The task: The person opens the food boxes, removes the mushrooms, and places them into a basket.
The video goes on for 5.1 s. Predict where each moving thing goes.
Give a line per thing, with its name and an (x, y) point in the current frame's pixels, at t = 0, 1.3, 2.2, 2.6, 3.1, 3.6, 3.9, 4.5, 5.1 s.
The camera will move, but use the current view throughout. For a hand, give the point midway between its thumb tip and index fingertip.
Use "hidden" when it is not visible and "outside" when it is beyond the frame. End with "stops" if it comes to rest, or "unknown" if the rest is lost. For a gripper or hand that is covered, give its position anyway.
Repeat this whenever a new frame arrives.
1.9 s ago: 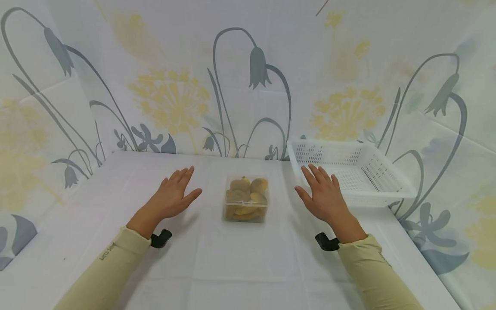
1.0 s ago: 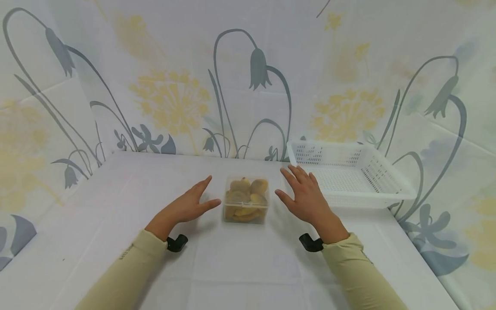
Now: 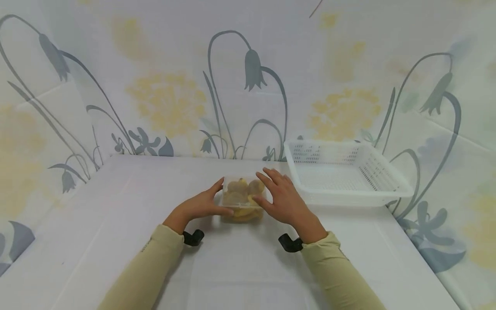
left hand: (231, 193) (234, 195) (235, 194) (239, 195) (241, 195) (240, 195) (238, 196) (235, 198) (234, 198)
right hand: (258, 185) (250, 196) (242, 203) (243, 204) (243, 204) (244, 201) (250, 195) (264, 172) (265, 166)

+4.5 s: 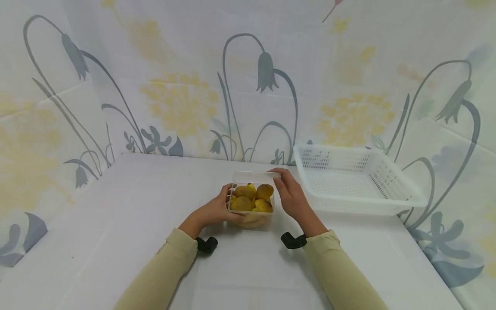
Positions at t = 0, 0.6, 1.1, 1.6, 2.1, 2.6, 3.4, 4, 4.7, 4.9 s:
right hand: (273, 175) (274, 168) (275, 173) (272, 176) (272, 176) (271, 178) (265, 191) (263, 194) (263, 190) (265, 187)

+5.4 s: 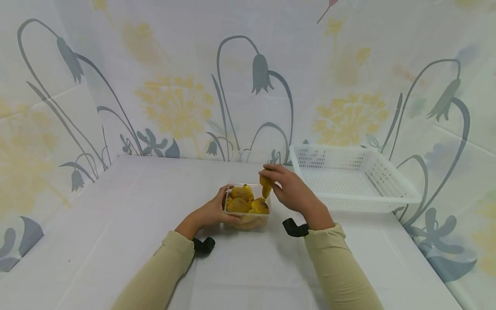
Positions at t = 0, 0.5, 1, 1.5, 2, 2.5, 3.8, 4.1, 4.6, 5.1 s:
yellow mushroom with brown cap: (267, 184) (274, 177) (288, 171) (301, 167) (314, 165) (323, 169) (322, 183) (321, 185) (323, 190) (323, 190)
right hand: (267, 179) (276, 173) (292, 166) (307, 162) (320, 161) (329, 165) (328, 180) (326, 182) (325, 180) (320, 177)

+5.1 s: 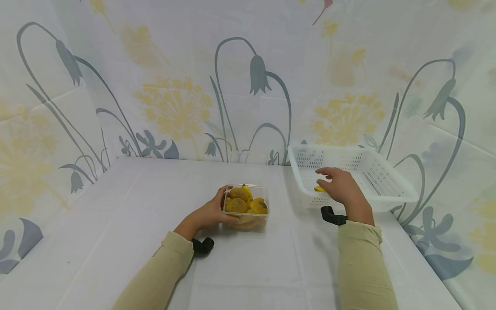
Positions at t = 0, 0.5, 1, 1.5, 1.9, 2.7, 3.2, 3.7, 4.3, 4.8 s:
right hand: (318, 176) (306, 175) (292, 179) (279, 185) (270, 190) (259, 200) (255, 205) stops

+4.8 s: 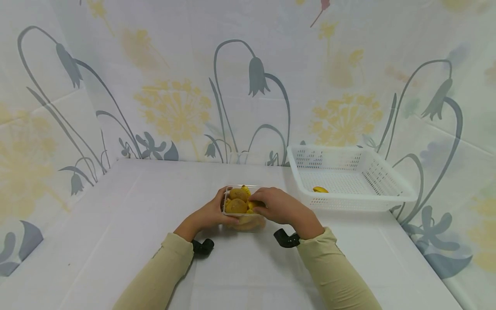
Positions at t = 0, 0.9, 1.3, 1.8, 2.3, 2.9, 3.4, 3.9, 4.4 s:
yellow mushroom with thick stem: (255, 206) (255, 204) (259, 202) (268, 196) (288, 183) (309, 175) (319, 174) (328, 180) (330, 187)
right hand: (253, 205) (256, 202) (261, 197) (273, 187) (294, 177) (317, 169) (328, 168) (335, 173) (334, 181)

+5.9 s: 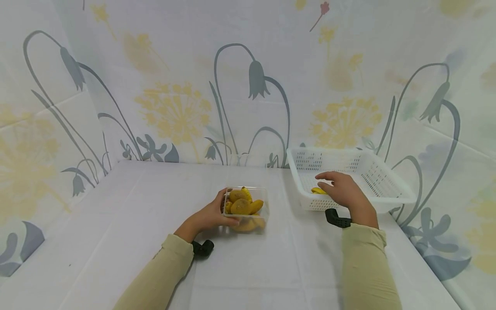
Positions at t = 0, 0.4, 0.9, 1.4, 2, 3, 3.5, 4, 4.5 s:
right hand: (318, 181) (309, 179) (294, 181) (292, 182) (270, 189) (252, 191) (249, 193) (238, 207) (237, 207)

